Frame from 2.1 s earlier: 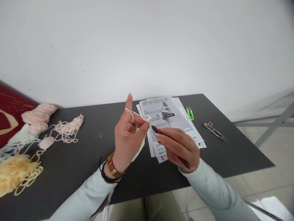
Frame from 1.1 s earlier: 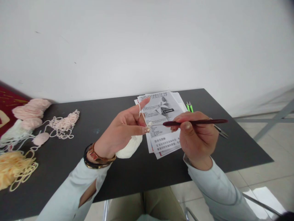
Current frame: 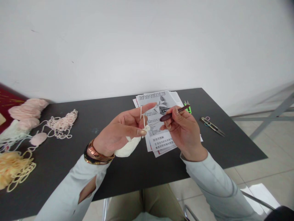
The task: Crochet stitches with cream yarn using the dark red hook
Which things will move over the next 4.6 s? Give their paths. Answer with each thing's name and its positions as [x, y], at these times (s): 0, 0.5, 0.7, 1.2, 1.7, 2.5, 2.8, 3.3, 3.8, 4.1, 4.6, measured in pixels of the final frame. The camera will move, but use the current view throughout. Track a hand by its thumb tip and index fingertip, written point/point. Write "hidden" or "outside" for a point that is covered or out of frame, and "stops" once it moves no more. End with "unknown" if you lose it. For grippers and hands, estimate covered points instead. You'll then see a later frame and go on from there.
dark red crochet hook: [173, 114] [169, 113] [168, 113] [166, 114] [169, 115] [168, 114] [168, 113] [172, 111] [169, 114] [169, 114] [166, 114]
cream crochet piece: [147, 129] [144, 116] [142, 118] [143, 117] [139, 116] [138, 117] [136, 114] [145, 110] [137, 117] stops
left hand: [148, 133]/[158, 106] [147, 122]/[146, 95] [146, 121]/[144, 93] [145, 119]/[141, 96] [151, 115]/[141, 95] [150, 119]/[144, 97] [149, 114]/[139, 95] [144, 124]/[151, 110] [145, 118]/[148, 100] [150, 115]/[147, 103] [149, 116]/[133, 96]
right hand: [173, 108]/[168, 113] [169, 106]/[166, 111] [168, 107]/[166, 111] [166, 108]/[162, 111] [170, 111]/[166, 111] [167, 111]/[164, 112] [168, 110]/[164, 110] [173, 108]/[169, 108] [166, 111]/[163, 112] [166, 111]/[163, 112] [168, 109]/[164, 111]

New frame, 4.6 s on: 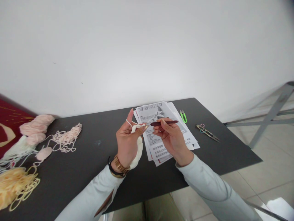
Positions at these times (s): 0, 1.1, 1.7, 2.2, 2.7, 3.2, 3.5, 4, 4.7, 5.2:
dark red crochet hook: [162, 123] [155, 141] [165, 130] [168, 127] [171, 128] [172, 127] [167, 126] [163, 124] [163, 136] [170, 128]
cream crochet piece: [136, 127] [135, 125] [133, 125] [132, 124] [133, 127] [134, 130] [135, 134] [140, 130] [137, 124] [132, 124]
left hand: [147, 126]/[134, 110] [147, 125]/[137, 110] [145, 127]/[139, 108] [144, 128]/[141, 109] [144, 135]/[147, 115] [145, 141]/[150, 119] [147, 140]/[149, 121] [150, 131]/[144, 113] [146, 129]/[145, 113] [144, 127]/[141, 108]
right hand: [162, 120]/[159, 121] [156, 145]/[146, 137] [161, 131]/[160, 126] [166, 128]/[165, 124] [168, 129]/[167, 127] [170, 127]/[167, 126] [168, 122]/[164, 124] [163, 121]/[160, 120] [160, 135]/[156, 133] [169, 128]/[167, 124]

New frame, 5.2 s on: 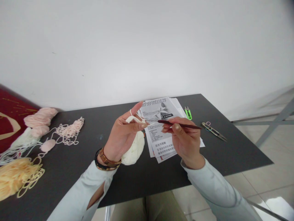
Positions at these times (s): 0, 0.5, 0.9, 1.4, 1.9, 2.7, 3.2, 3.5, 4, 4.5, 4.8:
dark red crochet hook: [176, 125] [178, 124] [169, 120] [173, 119] [170, 124] [172, 127] [171, 130] [176, 132] [176, 125] [183, 126] [185, 128]
cream crochet piece: [134, 119] [134, 121] [139, 125] [145, 125] [144, 125] [145, 129] [143, 129] [147, 131] [148, 129] [161, 134] [156, 137]
left hand: [147, 123]/[144, 103] [144, 129]/[147, 109] [151, 131]/[149, 112] [155, 125]/[158, 119] [155, 124]/[154, 113] [152, 126]/[152, 114] [150, 123]/[150, 111] [154, 125]/[153, 111] [157, 127]/[160, 119] [146, 129]/[152, 116] [148, 132]/[148, 143]
right hand: [174, 125]/[173, 120] [179, 124]/[177, 122] [172, 117]/[168, 117] [171, 116]/[167, 117] [162, 123]/[162, 121] [152, 130]/[155, 126] [152, 131]/[155, 127] [154, 131]/[158, 127] [155, 127]/[158, 124] [166, 132]/[170, 127] [162, 136]/[167, 131]

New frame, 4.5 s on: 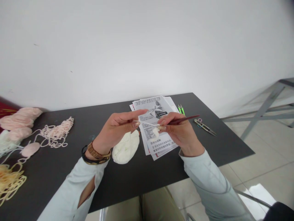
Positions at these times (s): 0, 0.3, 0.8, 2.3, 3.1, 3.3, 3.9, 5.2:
dark red crochet hook: [177, 121] [179, 123] [174, 123] [178, 127] [176, 127] [173, 123] hidden [177, 131]
cream crochet piece: [156, 130] [151, 133] [153, 133] [153, 143] [172, 153] [171, 149] [174, 143] [148, 133]
left hand: [141, 125]/[147, 112] [143, 129]/[142, 140] [152, 128]/[159, 120] [151, 138]/[161, 123] [158, 144]/[169, 124] [167, 147]/[174, 119] [165, 147]/[173, 116] [157, 133]/[157, 115]
right hand: [160, 128]/[165, 123] [157, 132]/[161, 127] [156, 132]/[160, 127] [155, 139]/[160, 134] [169, 134]/[172, 137] [165, 129]/[170, 137] [169, 139]/[168, 134] [153, 135]/[154, 135]

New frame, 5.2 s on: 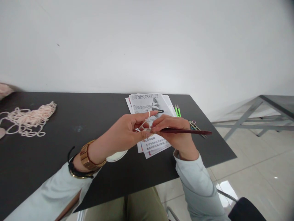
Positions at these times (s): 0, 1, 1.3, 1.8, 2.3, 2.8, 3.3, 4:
dark red crochet hook: [180, 131] [177, 118] [176, 119] [176, 120] [179, 122] [173, 126] [175, 123] [175, 119]
cream crochet piece: [147, 130] [149, 129] [151, 132] [150, 133] [151, 130] [148, 128] [148, 124] [148, 120]
left hand: [157, 132]/[158, 112] [155, 126]/[153, 111] [152, 129]/[156, 115] [150, 130]/[157, 114] [149, 130]/[155, 112] [156, 128]/[152, 111] [153, 124]/[147, 108] [153, 122]/[144, 103]
right hand: [152, 132]/[153, 133] [151, 122]/[155, 119] [151, 126]/[155, 123] [153, 128]/[157, 124] [152, 124]/[156, 122] [149, 124]/[151, 124] [150, 122]/[153, 121] [158, 113]/[159, 115]

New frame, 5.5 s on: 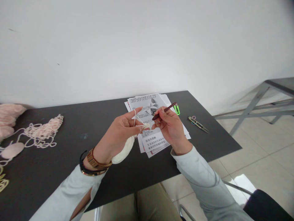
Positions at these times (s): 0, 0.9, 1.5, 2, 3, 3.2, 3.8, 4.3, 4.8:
dark red crochet hook: [163, 112] [172, 117] [160, 113] [156, 133] [165, 113] [168, 113] [173, 115] [166, 112] [168, 112]
cream crochet piece: [146, 126] [144, 126] [144, 122] [139, 122] [147, 128] stops
left hand: [149, 127]/[142, 108] [148, 128]/[140, 110] [147, 123]/[141, 107] [145, 121]/[135, 106] [148, 127]/[144, 112] [149, 128]/[145, 113] [148, 129]/[144, 113] [149, 128]/[143, 112] [149, 129]/[143, 111]
right hand: [159, 109]/[157, 114] [161, 117]/[160, 120] [156, 109]/[153, 112] [149, 127]/[142, 123] [163, 110]/[159, 114] [165, 110]/[161, 115] [168, 113]/[164, 118] [163, 108]/[159, 115] [165, 110]/[162, 115]

